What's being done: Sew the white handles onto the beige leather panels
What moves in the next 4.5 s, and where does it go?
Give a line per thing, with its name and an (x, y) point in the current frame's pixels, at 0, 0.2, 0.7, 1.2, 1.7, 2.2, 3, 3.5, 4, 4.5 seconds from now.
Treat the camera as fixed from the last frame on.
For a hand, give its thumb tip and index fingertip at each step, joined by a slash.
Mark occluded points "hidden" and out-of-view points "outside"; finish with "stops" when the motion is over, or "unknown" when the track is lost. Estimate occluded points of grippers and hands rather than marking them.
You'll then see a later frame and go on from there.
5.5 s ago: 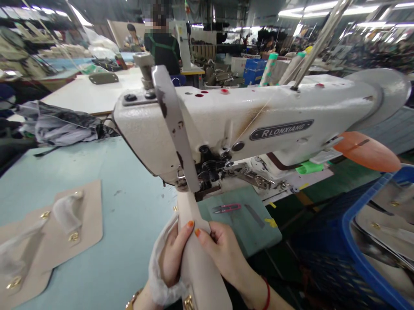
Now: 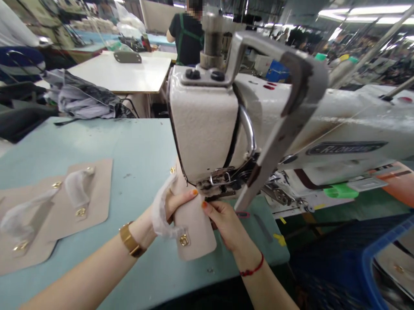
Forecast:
beige leather panel with white wrapped handle: (191, 215) (191, 215) (191, 213) (191, 210) (193, 206) (195, 209) (195, 205) (194, 207) (189, 202) (186, 208)
right hand: (203, 202)/(201, 216) (200, 204)/(202, 221) (201, 203)/(202, 219) (201, 201)/(201, 216) (209, 203)/(209, 213) (215, 198)/(218, 210) (214, 197)/(212, 206) (207, 198)/(205, 212) (204, 203)/(204, 219) (206, 216)/(202, 236)

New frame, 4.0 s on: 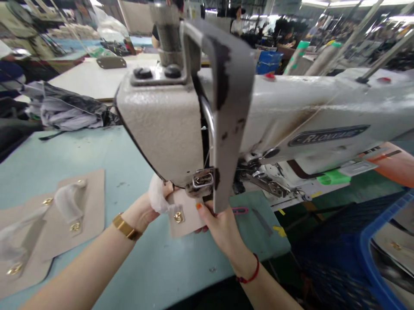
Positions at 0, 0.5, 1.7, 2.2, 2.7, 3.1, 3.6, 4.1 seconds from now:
beige leather panel with white wrapped handle: (183, 205) (181, 211) (169, 197) (162, 199) (156, 201) (164, 207) (158, 213) (149, 226)
right hand: (198, 204)/(200, 221) (200, 218)/(199, 238) (205, 245)/(202, 252) (205, 245)/(202, 253) (208, 242)/(204, 253) (211, 215)/(202, 220) (194, 203)/(199, 220) (203, 209)/(204, 226)

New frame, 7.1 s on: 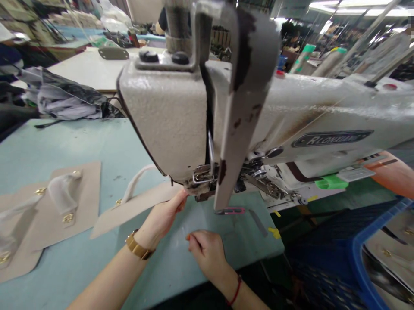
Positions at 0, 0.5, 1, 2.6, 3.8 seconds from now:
beige leather panel with white wrapped handle: (139, 204) (145, 237) (156, 247) (183, 257) (190, 242)
left hand: (188, 189)/(179, 204) (187, 191)/(191, 197) (193, 213)/(205, 213) unknown
right hand: (191, 237)/(191, 250) (192, 237)/(188, 248) (202, 228)/(197, 238) (195, 199)/(199, 215) (198, 199)/(207, 214)

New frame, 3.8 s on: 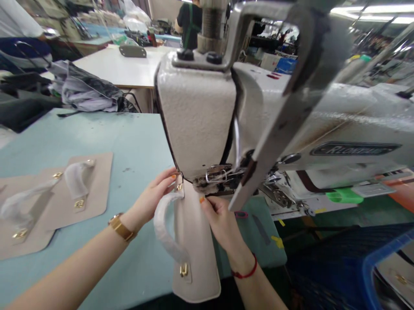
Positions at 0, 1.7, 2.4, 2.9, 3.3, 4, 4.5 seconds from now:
beige leather panel with white wrapped handle: (193, 241) hidden (172, 160) (172, 160) (172, 160) (172, 160) hidden
beige leather panel with white wrapped handle and tab: (83, 184) (83, 184) (83, 181) (139, 250) (155, 255) (149, 220) (173, 182)

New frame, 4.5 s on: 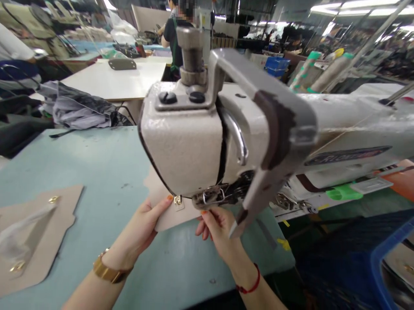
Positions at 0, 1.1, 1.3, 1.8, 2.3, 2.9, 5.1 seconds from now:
beige leather panel with white wrapped handle and tab: (173, 196) (173, 199) (171, 198) (166, 188) (158, 189) (163, 239) (172, 251)
left hand: (175, 200)/(176, 195) (179, 206)/(179, 218) (177, 204)/(175, 219) (176, 203)/(168, 218) (175, 211)/(173, 227) (198, 234)/(203, 243) (91, 178)/(79, 130)
right hand: (202, 209)/(198, 229) (200, 207)/(193, 226) (199, 205)/(191, 226) (196, 204)/(184, 226) (195, 205)/(186, 227) (204, 207)/(212, 231) (246, 229)/(243, 231)

